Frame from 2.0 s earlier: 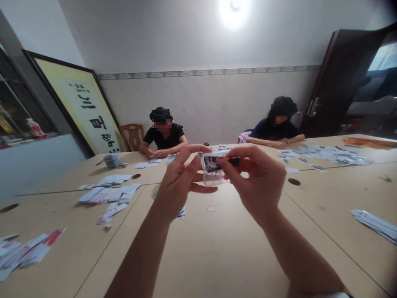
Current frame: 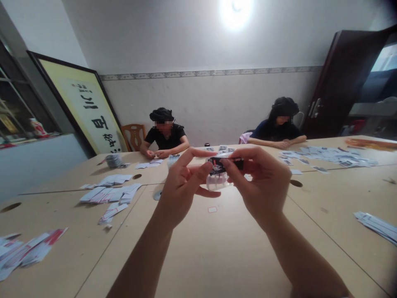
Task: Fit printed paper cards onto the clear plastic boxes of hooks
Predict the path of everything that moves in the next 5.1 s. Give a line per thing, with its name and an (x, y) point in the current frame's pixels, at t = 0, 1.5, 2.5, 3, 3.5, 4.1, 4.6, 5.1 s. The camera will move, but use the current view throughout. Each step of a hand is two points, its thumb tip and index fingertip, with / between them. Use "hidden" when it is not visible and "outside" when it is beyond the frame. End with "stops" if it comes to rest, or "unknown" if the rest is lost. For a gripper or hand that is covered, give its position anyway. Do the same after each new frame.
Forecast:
clear plastic box of hooks: (218, 175) (217, 174) (218, 169) (219, 169) (217, 167) (218, 170) (217, 169) (216, 165)
black printed label card: (223, 166) (223, 165) (220, 161) (220, 160) (216, 159) (217, 159) (216, 159) (213, 154)
left hand: (217, 163)/(214, 159) (217, 160)/(216, 158) (215, 165)/(214, 159) (215, 162)/(213, 158) (211, 156)/(207, 155) (210, 155)/(205, 155) (211, 156)/(207, 156) (210, 160)/(204, 149)
right hand: (224, 162)/(230, 161) (223, 162)/(230, 163) (218, 156)/(224, 157) (218, 156)/(230, 155) (218, 153)/(228, 153) (225, 151)/(232, 157) (230, 148)/(236, 159) (232, 147)/(235, 150)

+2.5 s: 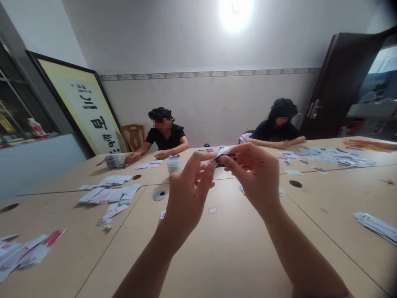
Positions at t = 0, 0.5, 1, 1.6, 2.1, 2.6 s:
black printed label card: (222, 161) (222, 160) (218, 159) (219, 160) (218, 160) (215, 154)
left hand: (217, 166)/(216, 159) (217, 163)/(214, 159) (214, 157)/(209, 155) (212, 156)/(207, 155) (213, 157)/(208, 156) (212, 161)/(206, 150)
right hand: (220, 157)/(226, 158) (219, 156)/(231, 155) (220, 154)/(229, 154) (227, 152)/(233, 157) (232, 148)/(238, 159) (234, 148)/(237, 151)

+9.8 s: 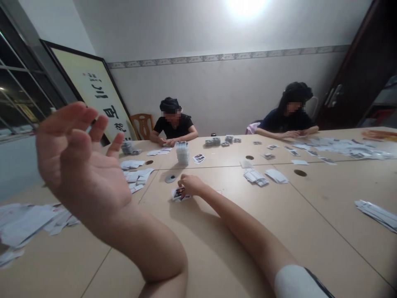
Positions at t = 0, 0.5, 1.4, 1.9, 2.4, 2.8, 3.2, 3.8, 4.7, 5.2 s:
black printed label card: (181, 192) (180, 176) (180, 192) (180, 190) (179, 191) (176, 195) (176, 197) (173, 195) (167, 188) (187, 161)
white label backing paper: (181, 192) (180, 176) (180, 192) (180, 190) (179, 191) (176, 195) (176, 197) (174, 194) (168, 186) (189, 160)
left hand: (102, 136)/(90, 106) (143, 134)/(132, 121) (171, 149)/(166, 145) (169, 150)/(163, 145) (181, 173)/(182, 169) (172, 195)/(181, 187) (175, 197)/(176, 190) (173, 192)/(173, 191) (165, 186)/(166, 184) (184, 167)/(186, 159)
right hand: (180, 195)/(180, 188) (180, 179)/(182, 178) (176, 190)/(176, 192) (175, 192)/(179, 190) (175, 192)/(177, 192) (177, 188)/(176, 195) (177, 190)/(175, 194) (176, 199)/(177, 198) (177, 182)/(178, 181) (193, 152)/(195, 157)

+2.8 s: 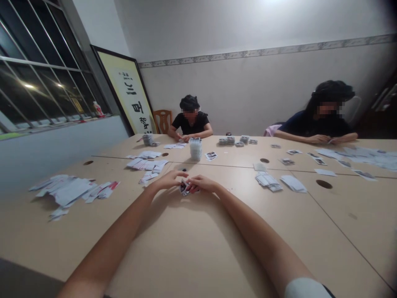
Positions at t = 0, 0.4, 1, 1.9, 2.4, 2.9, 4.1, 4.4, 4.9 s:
black printed label card: (185, 185) (186, 187) (183, 186) (178, 178) (198, 154) (221, 131) (223, 137) (224, 134) (224, 130)
white label backing paper: (185, 185) (186, 187) (184, 185) (179, 176) (200, 154) (228, 132) (227, 139) (229, 139) (230, 135)
left hand: (182, 185)/(191, 179) (185, 187)/(186, 182) (183, 183)/(184, 182) (177, 176)/(177, 174) (194, 159)/(197, 152) (210, 134)/(221, 134) (223, 139)/(226, 142) (224, 144)/(225, 146) (223, 141)/(230, 139)
right hand: (187, 179)/(186, 186) (186, 182)/(185, 185) (185, 189)/(186, 189) (188, 174)/(188, 173) (204, 147)/(206, 152) (230, 134)/(235, 140) (227, 140)/(227, 144) (227, 137)/(228, 143) (229, 132)/(232, 139)

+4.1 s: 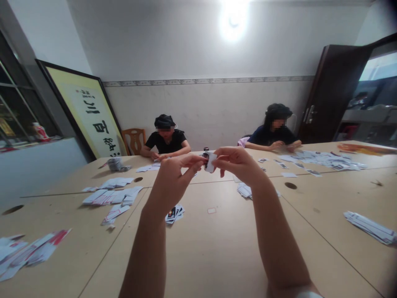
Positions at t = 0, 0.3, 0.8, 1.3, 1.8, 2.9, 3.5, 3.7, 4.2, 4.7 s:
black printed label card: (205, 160) (206, 157) (205, 153) (206, 150) (207, 150) (209, 154) (208, 154) stops
right hand: (210, 162)/(210, 166) (209, 161)/(211, 165) (211, 155)/(214, 160) (211, 154)/(216, 160) (213, 154)/(218, 160) (212, 157)/(216, 160) (211, 155)/(213, 158) stops

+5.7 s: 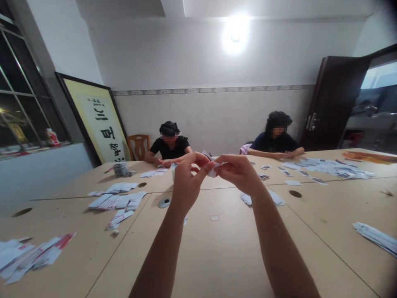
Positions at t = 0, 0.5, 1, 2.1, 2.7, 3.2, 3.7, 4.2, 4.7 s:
black printed label card: (207, 158) (206, 155) (210, 155) (204, 156) (197, 167) (201, 180) (197, 179) (204, 176) (222, 179)
white label backing paper: (213, 169) (215, 164) (219, 162) (220, 160) (220, 172) (237, 196) (272, 193) stops
left hand: (218, 160)/(210, 166) (213, 160)/(208, 164) (215, 162)/(204, 160) (201, 158)/(192, 155) (194, 168)/(190, 157) (200, 179)/(196, 177) (199, 175)/(204, 172) (203, 176)/(206, 171) (225, 186)/(220, 192)
right hand: (213, 171)/(213, 172) (215, 166)/(218, 168) (213, 159)/(216, 167) (216, 158)/(220, 165) (217, 167)/(225, 174) (234, 179)/(245, 182) (271, 189)/(273, 188) (258, 182)/(260, 180) (212, 195)/(218, 178)

